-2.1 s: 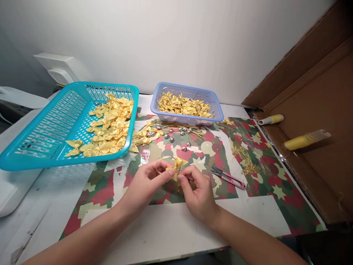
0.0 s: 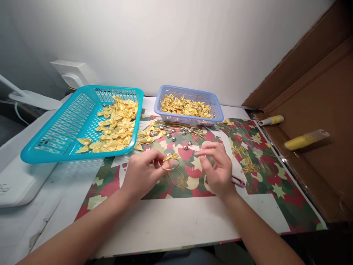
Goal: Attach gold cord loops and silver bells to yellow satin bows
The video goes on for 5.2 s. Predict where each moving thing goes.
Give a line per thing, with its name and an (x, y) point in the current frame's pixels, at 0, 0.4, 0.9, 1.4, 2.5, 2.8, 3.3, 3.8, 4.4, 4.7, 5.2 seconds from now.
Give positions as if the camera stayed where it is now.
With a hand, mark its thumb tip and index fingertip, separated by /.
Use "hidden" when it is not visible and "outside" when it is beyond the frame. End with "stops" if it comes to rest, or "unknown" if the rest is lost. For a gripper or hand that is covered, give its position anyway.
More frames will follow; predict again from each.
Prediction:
yellow satin bow with gold cord and silver bell: (172, 158) (175, 165) (178, 161) (180, 161) (180, 164) (180, 166) (180, 164) (179, 164) (181, 167) stops
left hand: (171, 161)/(164, 167) (175, 165)/(172, 170) (175, 165)/(171, 171) (179, 161)/(175, 168) (178, 166)/(175, 171) (179, 163)/(175, 172) (179, 164)/(176, 171) (177, 162)/(178, 166) (178, 168)/(176, 173) stops
right hand: (202, 157)/(194, 159) (179, 162)/(177, 165) (189, 149)/(187, 152) (188, 150)/(189, 152) (188, 155)/(190, 157) (188, 156)/(190, 158) (186, 157)/(188, 159) (184, 157)/(187, 158) (183, 157)/(186, 158) (193, 146)/(195, 148) (215, 136)/(216, 138)

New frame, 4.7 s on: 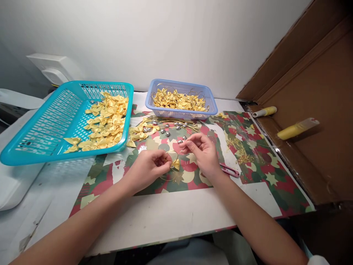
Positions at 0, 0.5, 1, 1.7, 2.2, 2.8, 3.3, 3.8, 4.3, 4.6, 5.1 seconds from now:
yellow satin bow with gold cord and silver bell: (175, 164) (176, 162) (176, 164) (177, 166) (175, 166) (174, 171) (174, 170) (173, 171) (172, 171) (172, 172) (170, 157)
left hand: (171, 163)/(170, 168) (171, 162)/(170, 166) (171, 165)/(169, 168) (172, 165)/(170, 168) (169, 166)/(170, 162) (170, 170)/(171, 168) (172, 168)/(168, 165) (173, 169)/(168, 166) (169, 170)/(168, 167) (169, 171)/(168, 168) (168, 158)/(165, 157)
right hand: (186, 140)/(188, 142) (208, 128)/(210, 130) (210, 130)/(212, 131) (207, 132)/(207, 135) (202, 138)/(203, 135) (225, 122)/(224, 121) (239, 117)/(238, 117) (241, 116)/(241, 118) (234, 118)/(235, 119) (238, 116)/(239, 118) (179, 155)/(183, 149)

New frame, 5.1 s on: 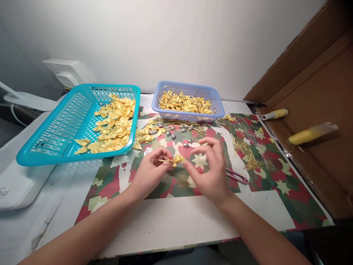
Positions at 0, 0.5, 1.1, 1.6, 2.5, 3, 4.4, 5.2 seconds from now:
yellow satin bow with gold cord and silver bell: (176, 160) (176, 162) (178, 174) (177, 175) (180, 171) (184, 179) (173, 173) (172, 172)
left hand: (174, 162)/(171, 161) (177, 161)/(172, 163) (171, 175)/(174, 178) (172, 177)/(174, 179) (178, 149)/(183, 154) (190, 169)/(184, 182) (179, 162)/(181, 171) (174, 156)/(170, 168)
right hand: (186, 160)/(189, 154) (176, 169)/(175, 174) (190, 161)/(197, 172) (200, 160)/(209, 167) (185, 172)/(188, 179) (197, 152)/(193, 152) (186, 168)/(175, 159) (185, 169)/(181, 158)

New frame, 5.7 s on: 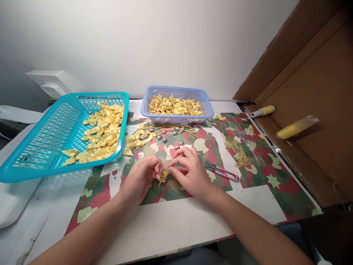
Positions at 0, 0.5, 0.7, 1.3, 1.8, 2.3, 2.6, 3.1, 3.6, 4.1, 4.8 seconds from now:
yellow satin bow with gold cord and silver bell: (164, 176) (166, 175) (165, 177) (169, 174) (166, 172) (164, 172) (165, 172) (169, 172) stops
left hand: (160, 158)/(155, 174) (164, 158)/(162, 175) (166, 161)/(163, 176) (167, 161)/(168, 176) (166, 160)/(167, 173) (166, 158)/(170, 162) (165, 158)/(170, 162) (170, 160)/(174, 164) (169, 161)/(171, 168) (169, 163)/(171, 171) (162, 164)/(166, 157)
right hand: (171, 167)/(168, 169) (175, 167)/(172, 167) (171, 167)/(168, 166) (174, 162)/(172, 166) (175, 165)/(175, 165) (169, 164)/(175, 165) (170, 162)/(174, 164) (172, 163)/(174, 167) (175, 164)/(179, 168) (184, 155)/(188, 155) (183, 160)/(184, 162)

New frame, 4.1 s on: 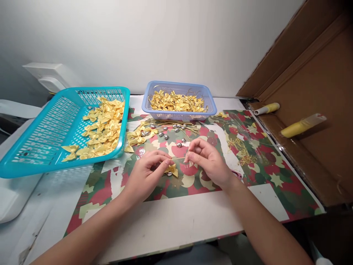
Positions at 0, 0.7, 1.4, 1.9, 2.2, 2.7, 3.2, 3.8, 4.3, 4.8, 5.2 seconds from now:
left hand: (171, 160)/(173, 168) (164, 161)/(168, 154) (180, 157)/(182, 158) (175, 151)/(184, 155) (165, 141)/(177, 139) (185, 157)/(185, 157) (172, 157)/(170, 167) (172, 160)/(172, 167) (168, 156)/(171, 160) (157, 164)/(164, 162) (168, 169)/(168, 159)
right hand: (187, 152)/(190, 153) (186, 157)/(186, 159) (189, 149)/(190, 150) (189, 146)/(190, 148) (189, 147)/(189, 148) (187, 147)/(186, 148) (191, 144)/(191, 145) (204, 138)/(203, 138) (174, 158)/(172, 162) (173, 162)/(172, 167) (176, 163)/(176, 168)

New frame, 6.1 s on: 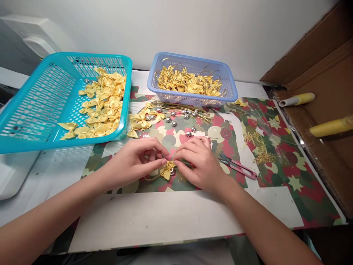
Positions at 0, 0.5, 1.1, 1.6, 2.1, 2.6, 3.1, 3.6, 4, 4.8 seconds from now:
yellow satin bow with gold cord and silver bell: (168, 169) (167, 170) (168, 174) (167, 174) (167, 175) (170, 175) (170, 174) (169, 177) (171, 177) (178, 171)
pink thread snips: (239, 168) (239, 168) (239, 168) (239, 168) (239, 168) (239, 168) (239, 168) (239, 168) (239, 168) (242, 159)
left hand: (169, 161)/(168, 160) (172, 158)/(166, 165) (169, 164)/(166, 170) (165, 172)/(166, 174) (166, 170)/(165, 173) (167, 172)/(163, 164) (166, 172)/(157, 167) (166, 170)/(154, 169) (167, 170)/(170, 174) (171, 171)/(176, 169)
right hand: (177, 160)/(174, 163) (172, 152)/(173, 159) (177, 148)/(177, 155) (174, 159)/(173, 165) (173, 160)/(172, 165) (174, 158)/(174, 163) (181, 146)/(180, 153) (191, 139)/(189, 147) (194, 140)/(192, 138) (240, 155)/(238, 157)

